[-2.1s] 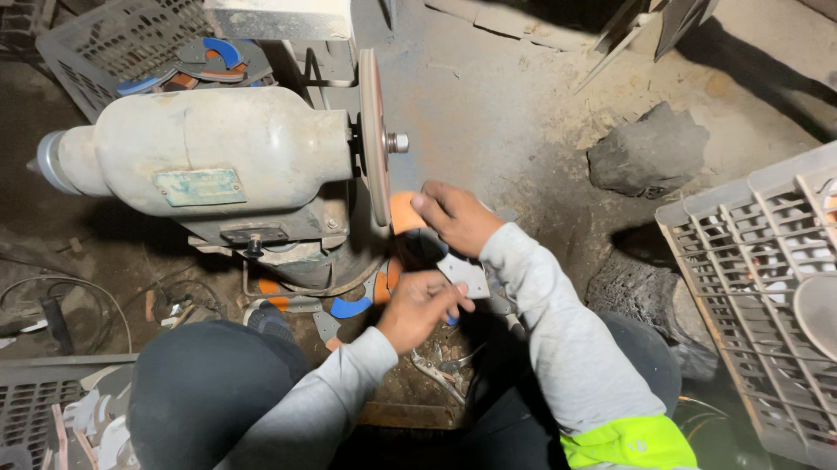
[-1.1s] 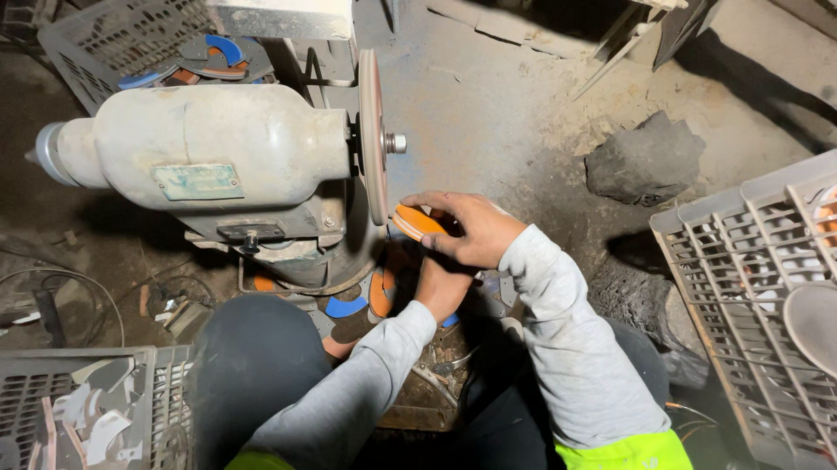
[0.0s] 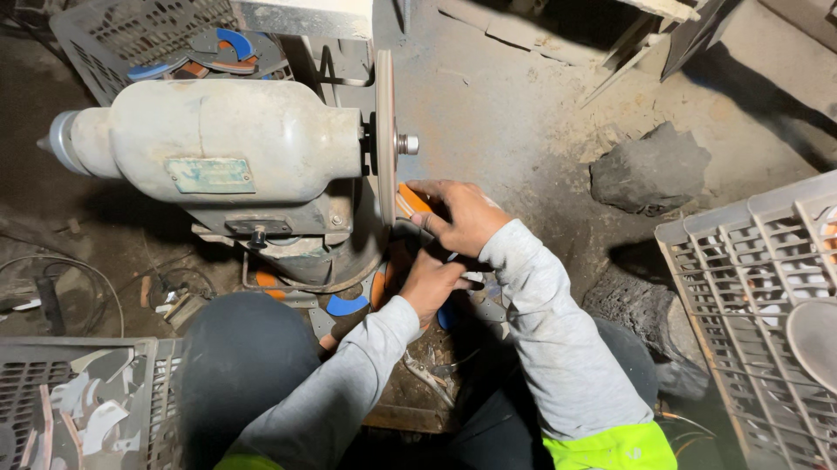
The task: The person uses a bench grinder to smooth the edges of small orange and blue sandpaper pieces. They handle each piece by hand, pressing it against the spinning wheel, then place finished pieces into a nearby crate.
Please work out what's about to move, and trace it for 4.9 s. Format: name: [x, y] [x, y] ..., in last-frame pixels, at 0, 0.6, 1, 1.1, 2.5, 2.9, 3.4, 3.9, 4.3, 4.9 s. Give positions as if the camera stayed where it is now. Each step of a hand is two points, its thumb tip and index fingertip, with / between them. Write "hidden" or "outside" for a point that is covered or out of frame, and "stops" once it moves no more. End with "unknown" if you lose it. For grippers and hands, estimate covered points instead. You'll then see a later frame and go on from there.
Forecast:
curved orange and grey piece: [422, 219] [414, 231] [407, 227] [407, 227] [434, 278] [427, 235] [419, 225] [413, 226] [407, 234] [401, 223]
left hand: [464, 266]/[473, 244] [436, 254]/[450, 262] [417, 246]/[433, 261] [412, 246]/[430, 260] [487, 313]/[470, 297] [490, 276]/[470, 262] [480, 273]/[474, 265] [460, 279]/[464, 267] [420, 266]/[432, 272] [401, 245]/[416, 255]
right hand: [417, 217]/[412, 185] [416, 203]/[411, 177] [412, 195]/[415, 174] [412, 194]/[415, 173] [435, 276]/[420, 250] [435, 247]/[420, 221] [422, 236]/[412, 212] [409, 221]/[411, 199] [409, 208]/[409, 187] [407, 194]/[413, 177]

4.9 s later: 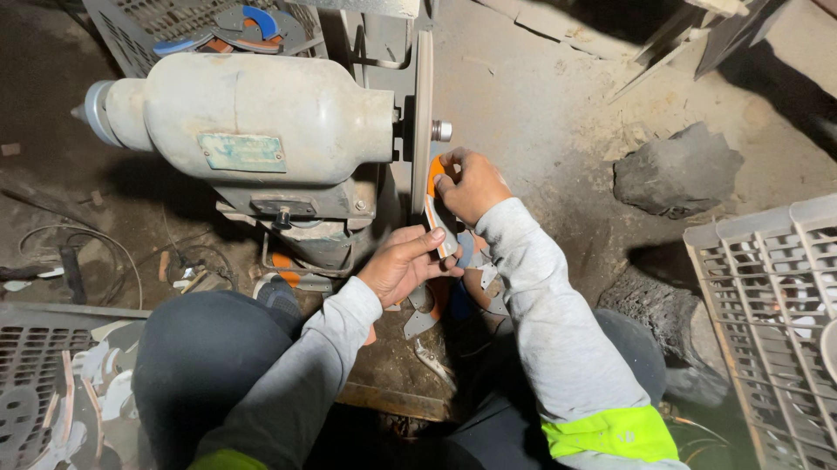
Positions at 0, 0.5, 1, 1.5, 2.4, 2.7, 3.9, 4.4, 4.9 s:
curved orange and grey piece: [435, 209] [439, 222] [479, 299] [466, 222] [454, 211] [452, 208] [444, 185] [444, 187] [497, 233]
left hand: [437, 231]/[450, 242] [453, 253]/[469, 255] [508, 343]/[508, 320] [515, 308]/[512, 304] [500, 319]/[498, 299] [490, 315]/[489, 295] [463, 248]/[477, 256] [464, 245]/[479, 253] [499, 338]/[502, 317]
right hand: [442, 179]/[448, 163] [444, 193]/[445, 169] [490, 289]/[492, 259] [472, 222]/[483, 197] [466, 209]/[467, 181] [453, 200]/[464, 168] [451, 159]/[463, 158] [449, 153]/[463, 152] [500, 201]/[486, 208]

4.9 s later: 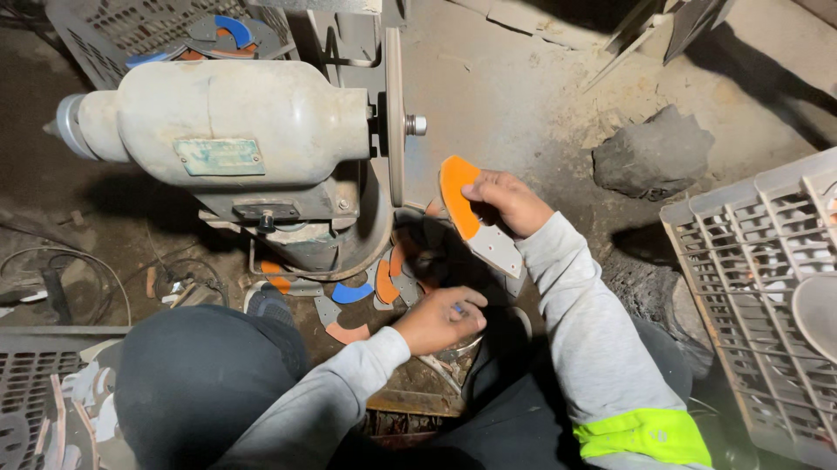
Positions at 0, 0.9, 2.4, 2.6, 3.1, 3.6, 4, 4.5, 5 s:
curved orange and grey piece: [468, 222] [432, 228] [424, 205] [425, 213] [415, 184] [414, 179] [415, 180] [450, 249] [443, 245]
left hand: [480, 325]/[483, 305] [468, 264]/[476, 275] [469, 286]/[474, 285] [461, 287]/[471, 279] [438, 249]/[452, 247] [437, 240]/[454, 238] [437, 245]/[456, 246] [459, 290]/[472, 274] [410, 269]/[412, 258]
right hand: [469, 190]/[456, 198] [429, 197]/[437, 192] [422, 200]/[433, 175] [422, 184]/[439, 179] [424, 157]/[440, 161] [426, 149]/[439, 154] [425, 152]/[439, 157] [467, 231]/[452, 219] [483, 258]/[474, 246]

